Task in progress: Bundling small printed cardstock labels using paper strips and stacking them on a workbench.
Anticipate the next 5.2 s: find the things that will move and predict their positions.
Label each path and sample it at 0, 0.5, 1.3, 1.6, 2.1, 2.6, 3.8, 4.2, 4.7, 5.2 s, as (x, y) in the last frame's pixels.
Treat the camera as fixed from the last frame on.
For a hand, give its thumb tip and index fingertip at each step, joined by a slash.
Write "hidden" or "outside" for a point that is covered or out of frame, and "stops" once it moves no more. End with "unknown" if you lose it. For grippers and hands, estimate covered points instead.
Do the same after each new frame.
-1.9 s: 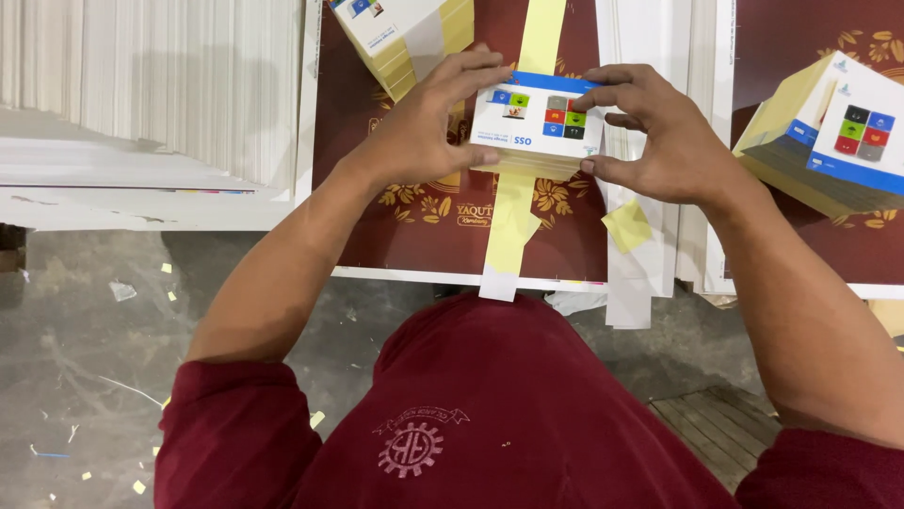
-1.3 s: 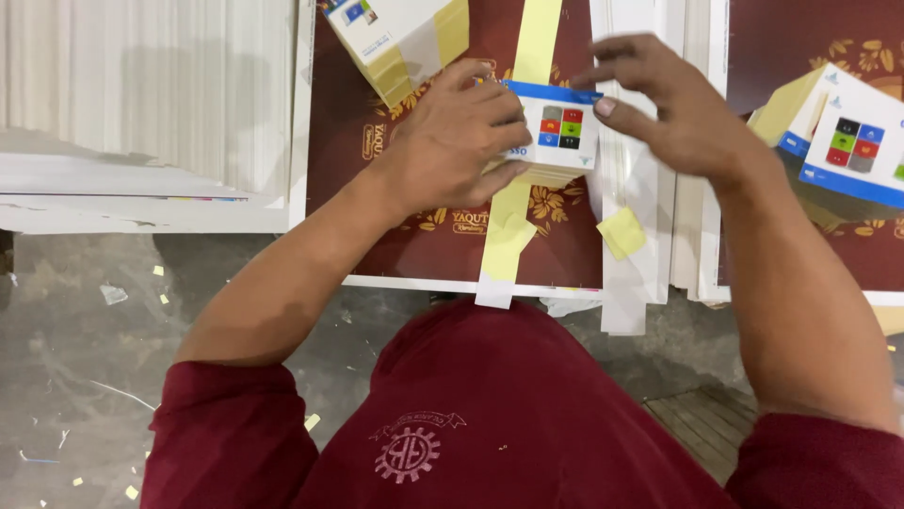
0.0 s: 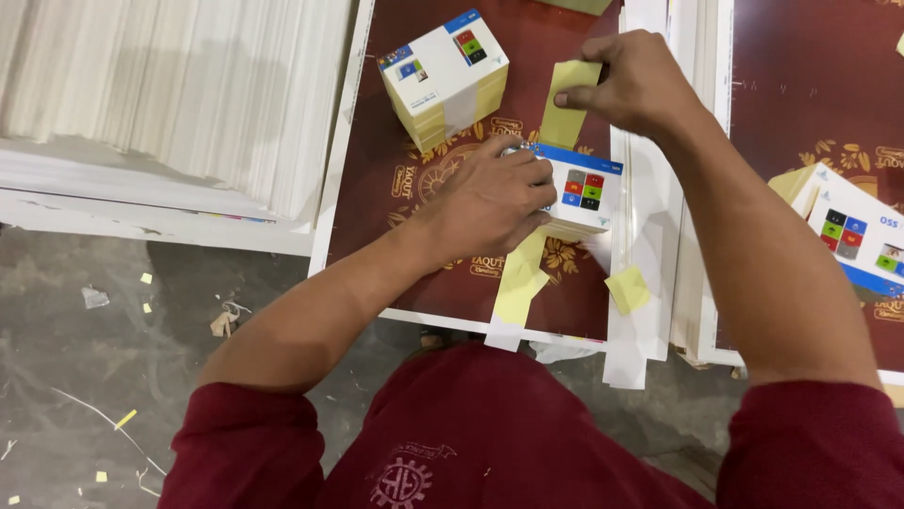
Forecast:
yellow and white paper strip: (528, 257) (534, 247) (536, 246) (536, 242) (540, 248) (535, 249) (570, 187) (570, 182) (567, 190) (567, 194)
yellow paper scrap: (629, 290) (629, 290) hidden hidden (663, 282) stops
left hand: (549, 224)/(541, 207) (547, 214)/(552, 200) (546, 222)/(550, 197) (549, 221)/(540, 208) (549, 220)/(545, 208) (548, 220)/(543, 207) (549, 232)/(545, 206) (550, 212)/(537, 204) (554, 203)/(532, 201) (572, 189)/(557, 143)
right hand: (566, 108)/(579, 81) (568, 182)/(570, 178) (579, 220)/(560, 199) (579, 258)/(564, 234) (604, 307)/(609, 300) (535, 344)/(522, 323) (586, 211)/(585, 211) (586, 209)/(587, 201) (571, 209)/(619, 187) (573, 209)/(630, 179)

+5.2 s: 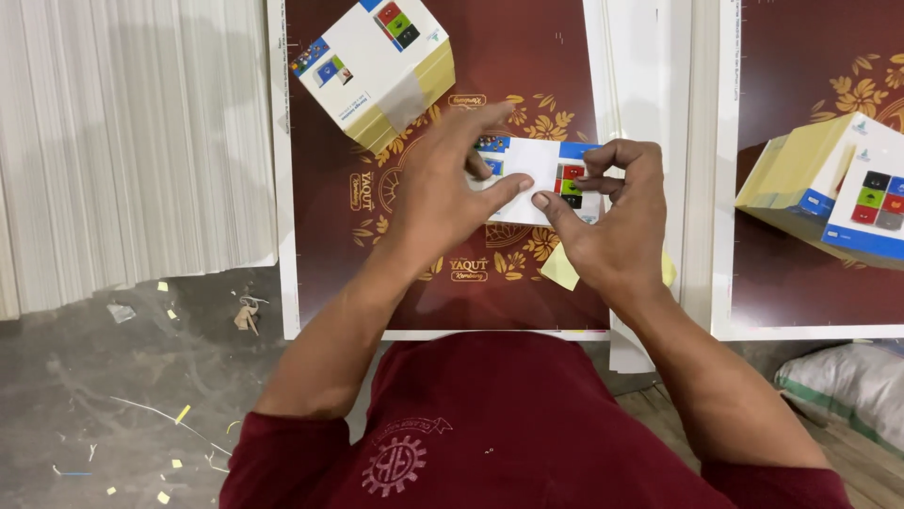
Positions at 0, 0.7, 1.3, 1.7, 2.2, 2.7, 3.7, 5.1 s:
stack of printed labels: (537, 181) (528, 175) (496, 174) (487, 168) (498, 171) (466, 142) (416, 113) (343, 88)
yellow and white paper strip: (531, 178) (524, 175) (494, 177) (485, 172) (497, 173) (458, 141) (406, 111) (330, 74)
banded bundle of printed labels: (374, 68) (374, 68) (374, 68) (374, 68) (374, 68) (374, 68) (353, 32) outside
left hand: (531, 182)/(505, 126) (473, 125)/(432, 110) (474, 219)/(423, 144) (479, 222)/(410, 135) (487, 242)/(397, 122) (436, 190)/(422, 160) (419, 186)/(335, 107) (451, 243)/(370, 194)
right hand: (540, 196)/(603, 152) (592, 162)/(565, 150) (536, 216)/(572, 123) (523, 199)/(570, 106) (513, 232)/(571, 94) (508, 127)/(503, 111) (461, 158)/(436, 89) (644, 251)/(691, 205)

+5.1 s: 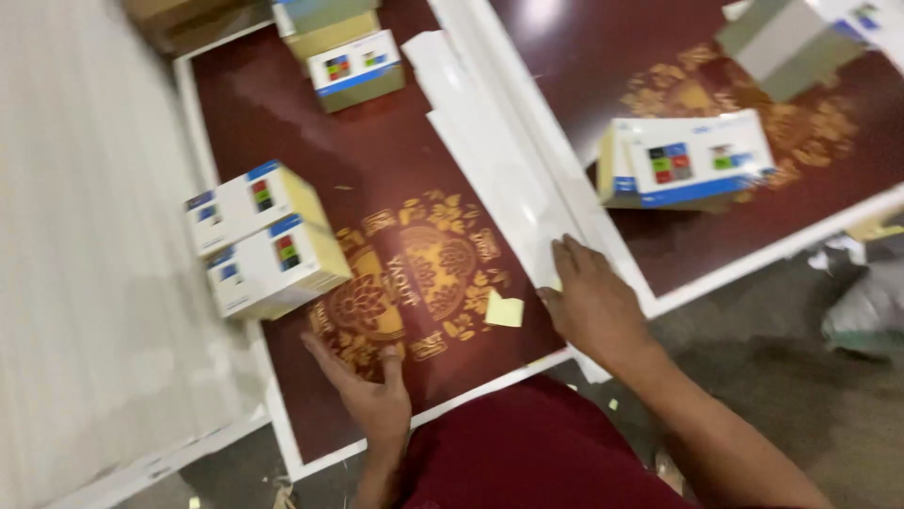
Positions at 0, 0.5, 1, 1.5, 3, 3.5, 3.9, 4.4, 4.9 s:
loose stack of printed labels: (685, 161) (685, 161) (685, 161) (685, 161) (685, 161) (685, 161) (685, 161) (685, 161) (644, 155)
yellow paper scrap: (504, 310) (496, 301) hidden hidden (470, 356) (444, 342) (433, 348) (427, 349) hidden
left hand: (389, 347)/(306, 334) (537, 349)/(542, 308) (525, 343)/(529, 312) (504, 333)/(518, 320) (442, 385)/(443, 364) (418, 374)/(425, 364) (411, 378)/(420, 365) (432, 348)/(427, 333) (605, 258)/(628, 193)
right hand: (549, 289)/(566, 239) (564, 302)/(576, 281) (594, 297)/(585, 281) (601, 296)/(604, 281) (470, 359)/(460, 353) (453, 360)/(440, 350) (450, 358)/(437, 354) (581, 288)/(571, 280) (742, 203)/(755, 167)

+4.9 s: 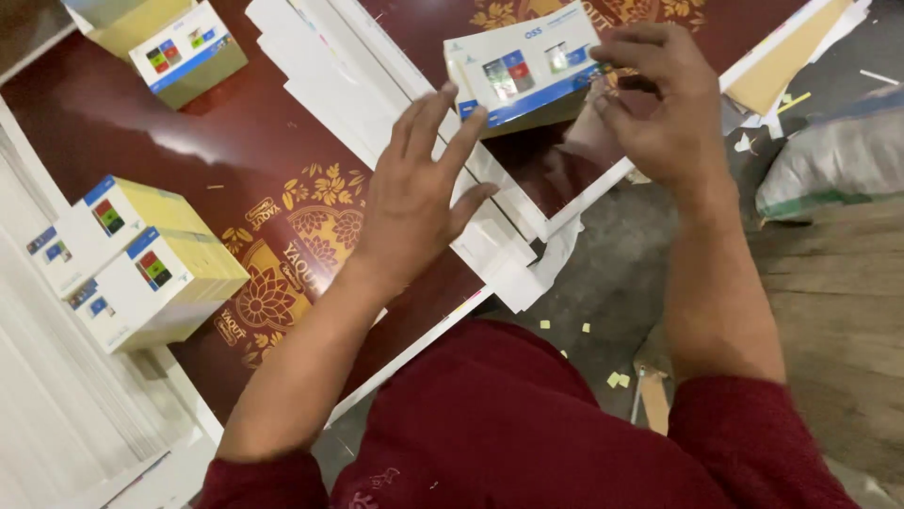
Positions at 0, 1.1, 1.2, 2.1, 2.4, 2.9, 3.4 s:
loose stack of printed labels: (525, 71) (517, 111) (513, 105) (524, 108) (520, 110) (527, 111) (526, 102)
left hand: (492, 189)/(482, 114) (514, 143)/(518, 113) (518, 140)/(524, 112) (514, 156)/(508, 118) (499, 169)/(494, 66) (485, 167)/(485, 58) (474, 77)/(441, 55)
right hand: (613, 92)/(607, 50) (575, 104)/(571, 96) (555, 104)/(551, 90) (581, 121)/(566, 95) (570, 142)/(570, 88) (576, 139)/(571, 92) (612, 95)/(614, 24)

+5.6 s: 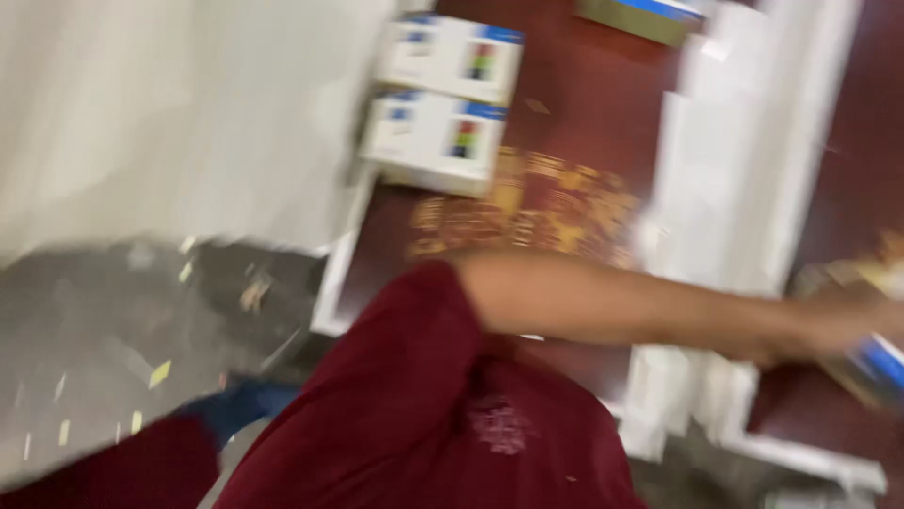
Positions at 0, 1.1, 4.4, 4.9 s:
loose stack of printed labels: (862, 332) (855, 298) (829, 311) (852, 271)
left hand: outside/(900, 341) (805, 289)/(839, 220) (797, 302)/(806, 232) (717, 238)/(726, 212)
right hand: outside (874, 354)/outside (895, 274)/(871, 233) outside

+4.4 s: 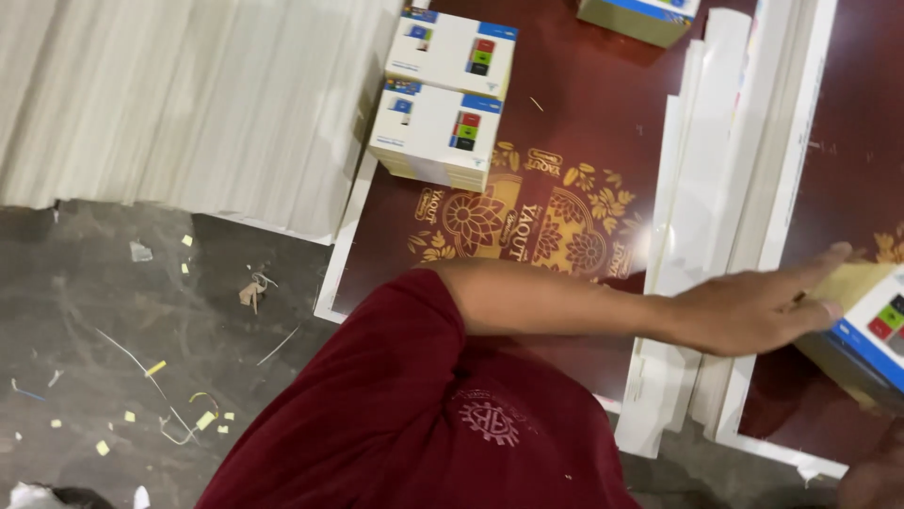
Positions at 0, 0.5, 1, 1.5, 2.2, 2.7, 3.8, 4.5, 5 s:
loose stack of printed labels: (864, 332) (892, 294) stops
yellow paper scrap: (784, 357) (784, 357) (784, 357) (648, 289) (565, 248) (548, 282) stops
left hand: (833, 318)/(846, 250) (754, 246)/(763, 223) outside (634, 290)/(655, 274) (582, 270)/(590, 255) (582, 244)/(583, 246) (640, 231)/(604, 244) (639, 203)/(624, 234) (637, 212)/(620, 238)
right hand: outside outside outside outside (772, 392)/(827, 391) (586, 315)/(597, 289) (590, 298)/(597, 293) (588, 295)/(598, 284) (593, 293)/(601, 286)

